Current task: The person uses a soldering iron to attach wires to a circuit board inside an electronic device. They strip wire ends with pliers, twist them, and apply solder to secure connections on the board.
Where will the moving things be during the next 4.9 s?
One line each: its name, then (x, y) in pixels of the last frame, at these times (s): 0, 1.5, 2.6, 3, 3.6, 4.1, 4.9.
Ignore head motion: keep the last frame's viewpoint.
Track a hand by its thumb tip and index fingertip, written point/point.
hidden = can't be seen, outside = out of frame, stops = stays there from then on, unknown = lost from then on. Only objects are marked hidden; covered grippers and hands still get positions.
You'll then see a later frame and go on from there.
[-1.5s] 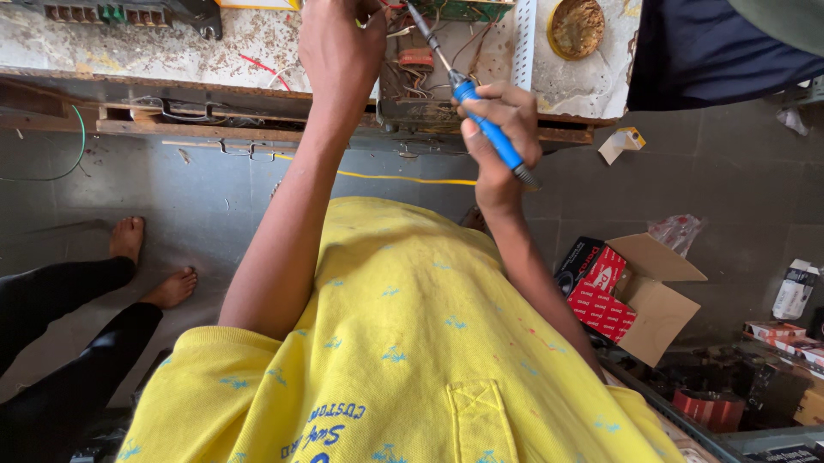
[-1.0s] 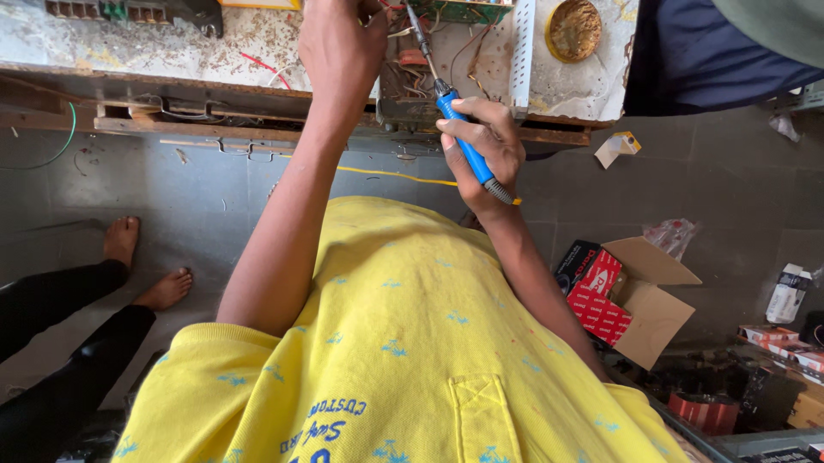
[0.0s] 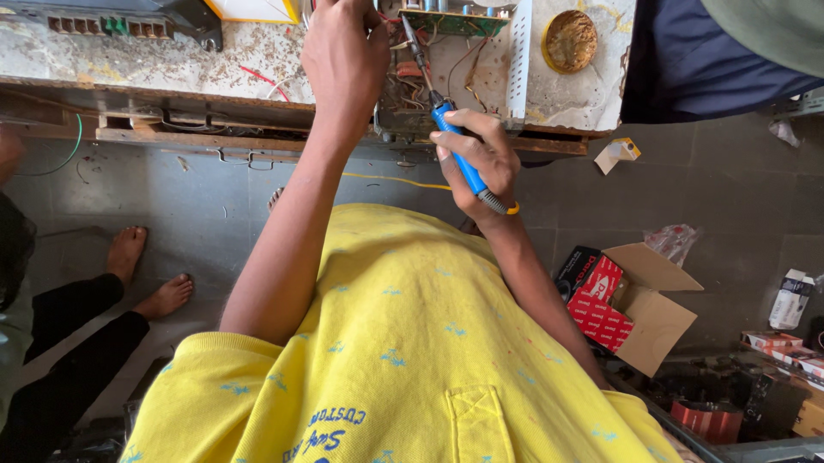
blue soldering iron: (444, 116) (472, 145) (452, 144) stops
left hand: (375, 26)/(368, 24) (383, 49)/(379, 38) (385, 46)/(379, 45) (385, 43)/(378, 42) (389, 45)/(382, 45) (394, 47)/(379, 49) (396, 50)/(385, 49)
right hand: (442, 145)/(438, 137) (473, 174)/(476, 161) (450, 176)/(449, 165) stops

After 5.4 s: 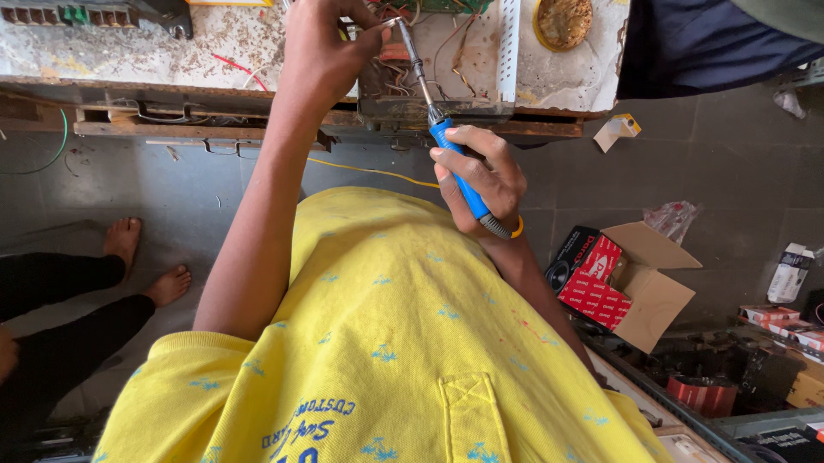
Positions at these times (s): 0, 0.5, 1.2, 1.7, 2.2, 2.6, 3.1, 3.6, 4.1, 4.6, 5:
blue soldering iron: (442, 131) (440, 132) (446, 133) (474, 134) (466, 134) (447, 122) (429, 113) (423, 108) (422, 111) (438, 103) (446, 111)
green spool of solder wire: (344, 31) (343, 30) (342, 33) hidden hidden hidden hidden hidden hidden (335, 29) (341, 52)
left hand: (383, 31)/(367, 29) (383, 28)/(369, 21) (380, 29)/(368, 20) (357, 13)/(361, 4) unknown
right hand: (440, 166)/(435, 154) (440, 167)/(436, 153) (445, 167)/(443, 156) (467, 170)/(474, 157) (459, 168)/(466, 155) (444, 157)/(447, 143) (431, 150)/(427, 135) (426, 147)/(419, 131) (427, 153)/(416, 137) (437, 138)/(433, 127) (459, 150)/(448, 137)

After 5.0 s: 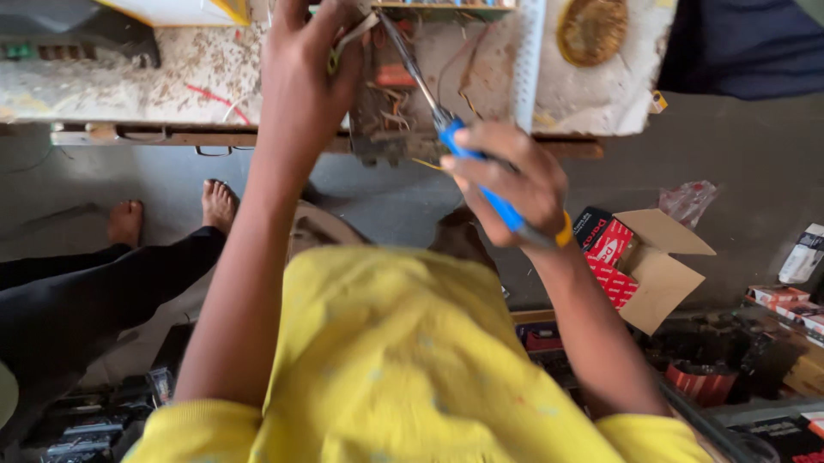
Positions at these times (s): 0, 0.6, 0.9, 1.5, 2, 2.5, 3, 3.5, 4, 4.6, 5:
blue soldering iron: (452, 132) (476, 189) (466, 218) (452, 218) (440, 216) (445, 218) (445, 213) (454, 220) (453, 216) (458, 230) (601, 257)
green spool of solder wire: (333, 60) (336, 74) (341, 74) (332, 50) (328, 47) (325, 50) (326, 50) (328, 49) (325, 51) (318, 56) (291, 5)
red and black wire lead with white connector: (313, 9) (344, 55) outside (351, 40) (348, 39) (347, 40) (348, 40) (349, 40) (348, 41) (342, 46) hidden
left hand: (354, 40)/(349, 11) (356, 60)/(344, 50) (359, 63)/(346, 54) (346, 49)/(345, 39) (347, 44)/(343, 40) (346, 47)/(342, 42) (348, 50)/(342, 46) (348, 47)/(348, 40) (341, 51)/(337, 45) (333, 57)/(327, 52) (327, 28)/(321, 8)
right hand: (466, 174)/(454, 164) (472, 220)/(467, 215) (462, 251)/(474, 218) (441, 251)/(450, 214) (429, 251)/(427, 239) (426, 253)/(442, 227) (431, 252)/(453, 214) (434, 255)/(454, 226) (430, 255)/(445, 229) (453, 254)/(466, 244) (593, 281)/(609, 280)

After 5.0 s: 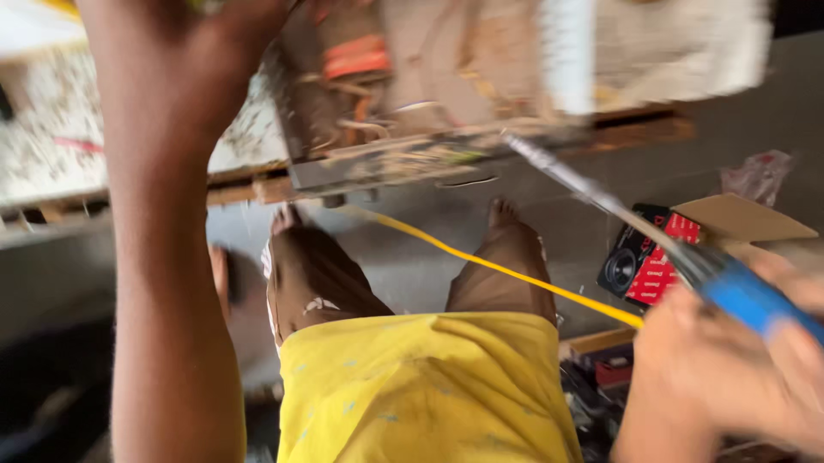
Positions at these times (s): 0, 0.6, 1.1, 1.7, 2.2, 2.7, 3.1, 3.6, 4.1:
blue soldering iron: (721, 280) (547, 129) (545, 100) (653, 109) outside (512, 216) (415, 165) (421, 156) (444, 130)
green spool of solder wire: (206, 5) hidden hidden hidden outside (202, 9) (147, 25) (147, 29) hidden
right hand: (719, 319)/(744, 315) (589, 118)/(594, 131) (589, 75)/(576, 94) (712, 146)/(686, 110) outside (615, 235)/(569, 255) (509, 181)/(469, 227) (518, 166)/(476, 221) (524, 145)/(495, 203)

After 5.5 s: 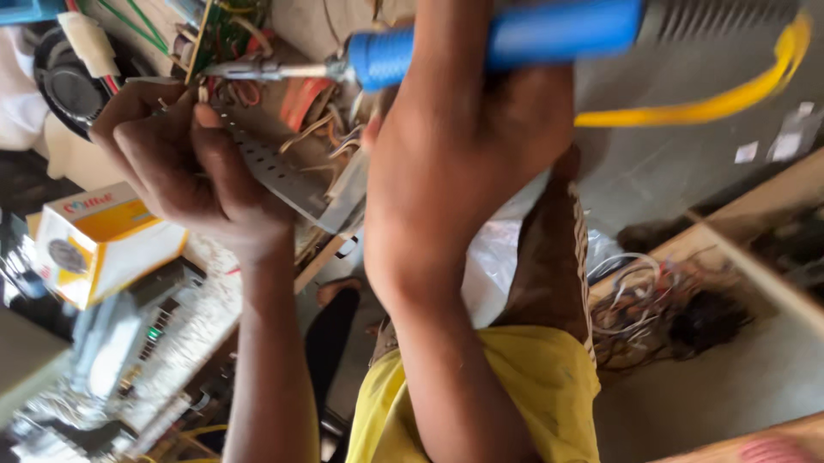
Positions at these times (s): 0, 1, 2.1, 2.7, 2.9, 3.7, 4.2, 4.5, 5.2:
blue soldering iron: (376, 59) (557, 264) (373, 205) (362, 215) (373, 212) (377, 187) (377, 188) (366, 121) (371, 126)
red and black wire lead with white connector: (113, 85) (92, 112) (107, 95) (109, 97) (110, 90) (110, 93) (112, 92) (109, 101) (114, 103)
left hand: (200, 110)/(200, 115) (144, 166)/(124, 170) (176, 151)/(144, 153) (173, 152)/(150, 154) (178, 147)/(145, 145) (169, 149)/(137, 142) (176, 150)/(162, 158) (181, 154)/(166, 164) (194, 148)/(189, 173)
right hand: outside (513, 278)/(591, 204) (408, 286)/(434, 221) (403, 289)/(427, 233) (412, 289)/(437, 233) (401, 261)/(423, 206) (427, 275)/(439, 224) (412, 202)/(392, 164) (441, 195)/(450, 161)

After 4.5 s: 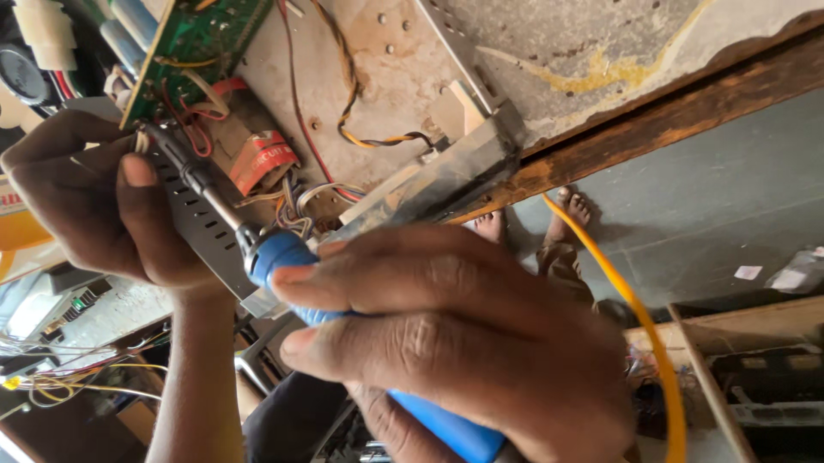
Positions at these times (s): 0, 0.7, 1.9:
blue soldering iron: (278, 260) (295, 249) (593, 139)
red and black wire lead with white connector: (63, 85) (69, 87) (69, 104)
left hand: (128, 162)/(121, 155) (145, 157)/(146, 168) outside
right hand: (303, 359)/(275, 337) (351, 341)/(356, 330) (626, 104)/(639, 82)

